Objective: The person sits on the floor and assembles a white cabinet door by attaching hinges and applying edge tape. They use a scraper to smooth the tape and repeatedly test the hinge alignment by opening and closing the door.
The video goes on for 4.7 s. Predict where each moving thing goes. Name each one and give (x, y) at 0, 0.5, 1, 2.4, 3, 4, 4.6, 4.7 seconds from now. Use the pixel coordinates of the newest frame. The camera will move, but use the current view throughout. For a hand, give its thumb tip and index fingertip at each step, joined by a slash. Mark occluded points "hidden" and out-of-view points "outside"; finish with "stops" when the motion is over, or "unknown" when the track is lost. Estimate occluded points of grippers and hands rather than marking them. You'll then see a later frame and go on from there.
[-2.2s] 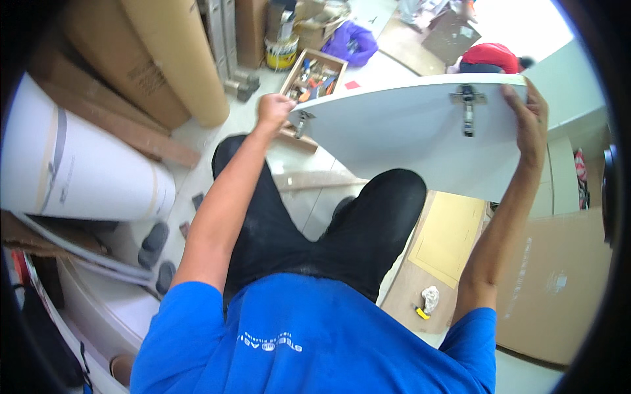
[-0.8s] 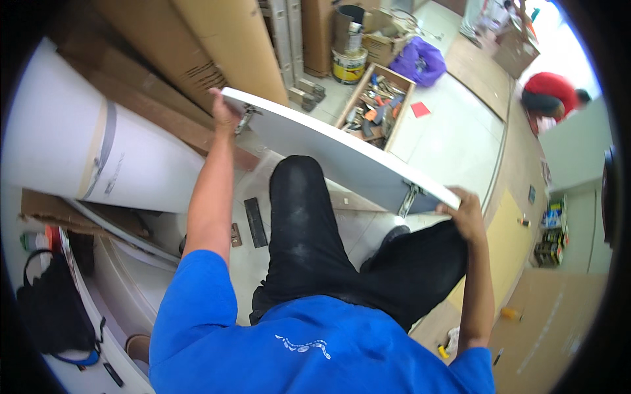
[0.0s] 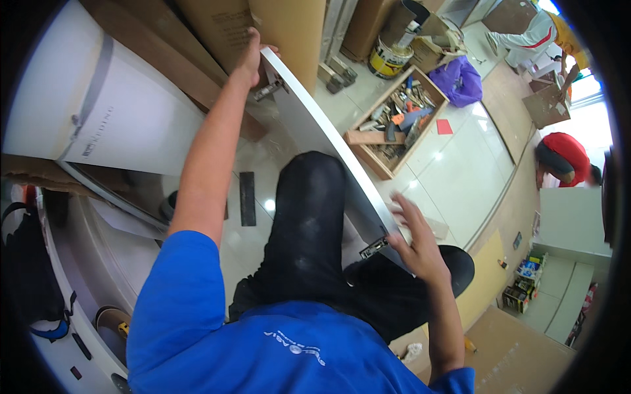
white cabinet door with hinges: (330, 153) (315, 132) (307, 133) (319, 145) (313, 146) (316, 131) (413, 154) (432, 170)
left hand: (253, 28)/(277, 48) (250, 36)/(271, 53) (254, 37)/(279, 52) (284, 75)/(251, 51) (260, 59)/(244, 54) (254, 42)/(253, 51) (433, 84)/(419, 58) (470, 128)/(455, 91)
right hand: (381, 242)/(397, 194) (335, 179)/(357, 128) (307, 145)/(328, 100) (290, 94)/(297, 97) (275, 86)/(282, 92) (315, 121)/(328, 100) (463, 196)/(473, 175) (471, 210)/(483, 192)

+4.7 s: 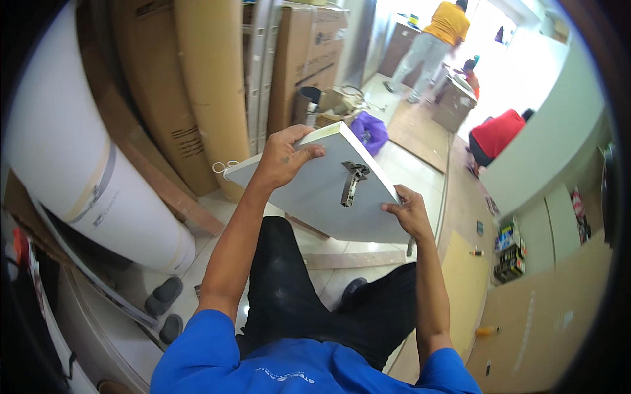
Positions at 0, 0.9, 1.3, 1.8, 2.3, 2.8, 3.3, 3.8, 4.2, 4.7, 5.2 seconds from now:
white cabinet door with hinges: (330, 192) (376, 219) (386, 227) (392, 228) (398, 224) (402, 221) (397, 220) (396, 222) (394, 222) (391, 218) (391, 218)
left hand: (327, 151)/(318, 138) (399, 195)/(402, 172) (411, 201)/(412, 179) (415, 204)/(416, 184) (402, 206)/(405, 184) (396, 210)/(397, 183) (390, 207)/(392, 181) (395, 210)/(396, 185) (397, 208)/(398, 185) (401, 203)/(401, 181) (407, 200)/(406, 179)
right hand: (382, 208)/(385, 193) (409, 227)/(419, 200) (419, 197)/(428, 184) (423, 203)/(437, 192) (420, 209)/(430, 192) (423, 213)/(428, 195) (414, 211)/(427, 193) (413, 210)/(428, 198) (412, 208)/(430, 196) (420, 199)/(434, 188) (423, 197)/(439, 181)

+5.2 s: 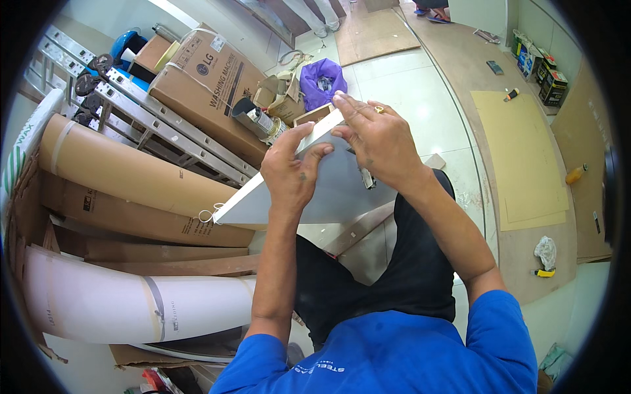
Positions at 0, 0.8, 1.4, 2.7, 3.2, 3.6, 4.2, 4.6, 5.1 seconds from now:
white cabinet door with hinges: (323, 182) (292, 184) (321, 196) (324, 201) (343, 199) (347, 194) (345, 188) (343, 190) (343, 195)
left hand: (331, 146)/(311, 128) (193, 160)/(177, 146) (219, 218)/(222, 214) (275, 148)/(261, 132) (303, 163)/(287, 148) (301, 168)/(295, 161) (297, 167)/(293, 170) (290, 169)/(293, 173) (302, 169)/(305, 166)
right hand: (339, 130)/(338, 97) (346, 168)/(345, 140) (302, 182)/(313, 169) (343, 190)/(324, 164) (306, 168)/(309, 147) (413, 120)/(417, 110) (422, 145)/(420, 134) (422, 138)/(419, 128) (429, 132)/(427, 123)

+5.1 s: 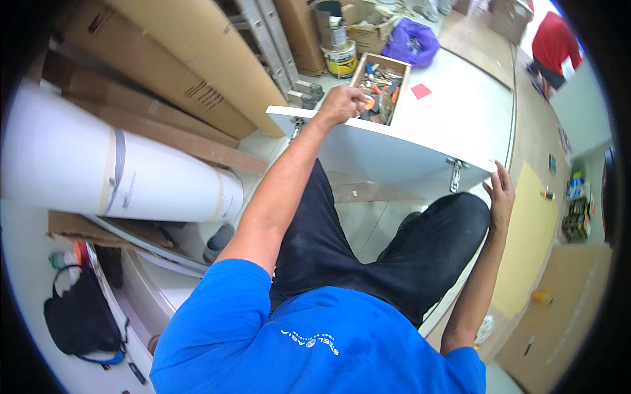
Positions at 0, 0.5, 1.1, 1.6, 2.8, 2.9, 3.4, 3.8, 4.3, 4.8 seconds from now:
white cabinet door with hinges: (385, 158) (389, 153) (388, 148) (391, 152) (403, 145) (417, 155) (379, 150) (380, 151) (378, 152) (377, 158)
left hand: (361, 105)/(366, 103) (369, 88)/(370, 90) (374, 98)/(375, 100) (368, 99)/(370, 96) (375, 77)/(377, 81) (325, 70)/(321, 78) (294, 112)/(291, 104) (301, 109)/(291, 109) (296, 109)/(290, 108) (274, 106)/(280, 106)
right hand: (495, 171)/(496, 161) (507, 171)/(509, 164) (512, 168)/(515, 173) (515, 174)/(515, 173) (515, 163)/(519, 169) (511, 165)/(517, 170) (502, 159)/(513, 168) (506, 155)/(519, 168) (501, 154)/(514, 169) (487, 150)/(491, 157)

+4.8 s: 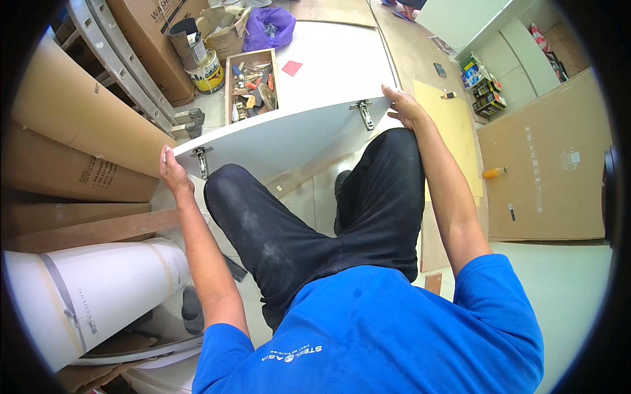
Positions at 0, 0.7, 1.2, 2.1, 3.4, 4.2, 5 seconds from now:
left hand: (167, 147)/(172, 144) (169, 155)/(162, 154) (165, 161)/(165, 158) (164, 184)/(161, 175) (157, 167)/(155, 164) (167, 173)/(159, 174) (165, 173)/(164, 178)
right hand: (381, 85)/(385, 90) (376, 87)/(381, 90) (376, 86)/(383, 91) (374, 90)/(381, 92) (370, 85)/(373, 86) stops

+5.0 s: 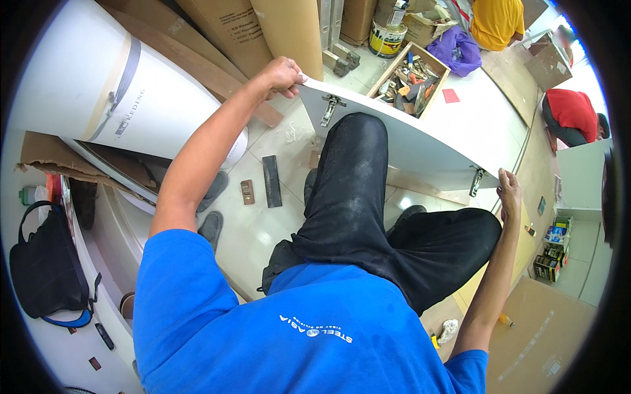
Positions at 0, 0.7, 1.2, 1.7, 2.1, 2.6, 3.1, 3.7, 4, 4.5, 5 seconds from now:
white cabinet door with hinges: (404, 143) (406, 143) (383, 132) (392, 134) (390, 129) (399, 128) (410, 141) (397, 134) (401, 134) (392, 130) (400, 133)
white edge tape strip: (404, 117) (420, 123) (492, 164) (458, 36) (380, 96) (397, 80) (446, 115) (460, 111) (440, 113) (446, 107) (426, 113)
left hand: (305, 76)/(300, 78) (355, 64)/(342, 61) unknown
right hand: (501, 169)/(500, 172) (487, 162)/(491, 168) (455, 142)/(465, 150) (464, 139)/(464, 142) (465, 148)/(473, 149) (429, 121)/(436, 113) (464, 138)/(473, 141) (458, 138)/(460, 140) (453, 137)/(459, 140) stops

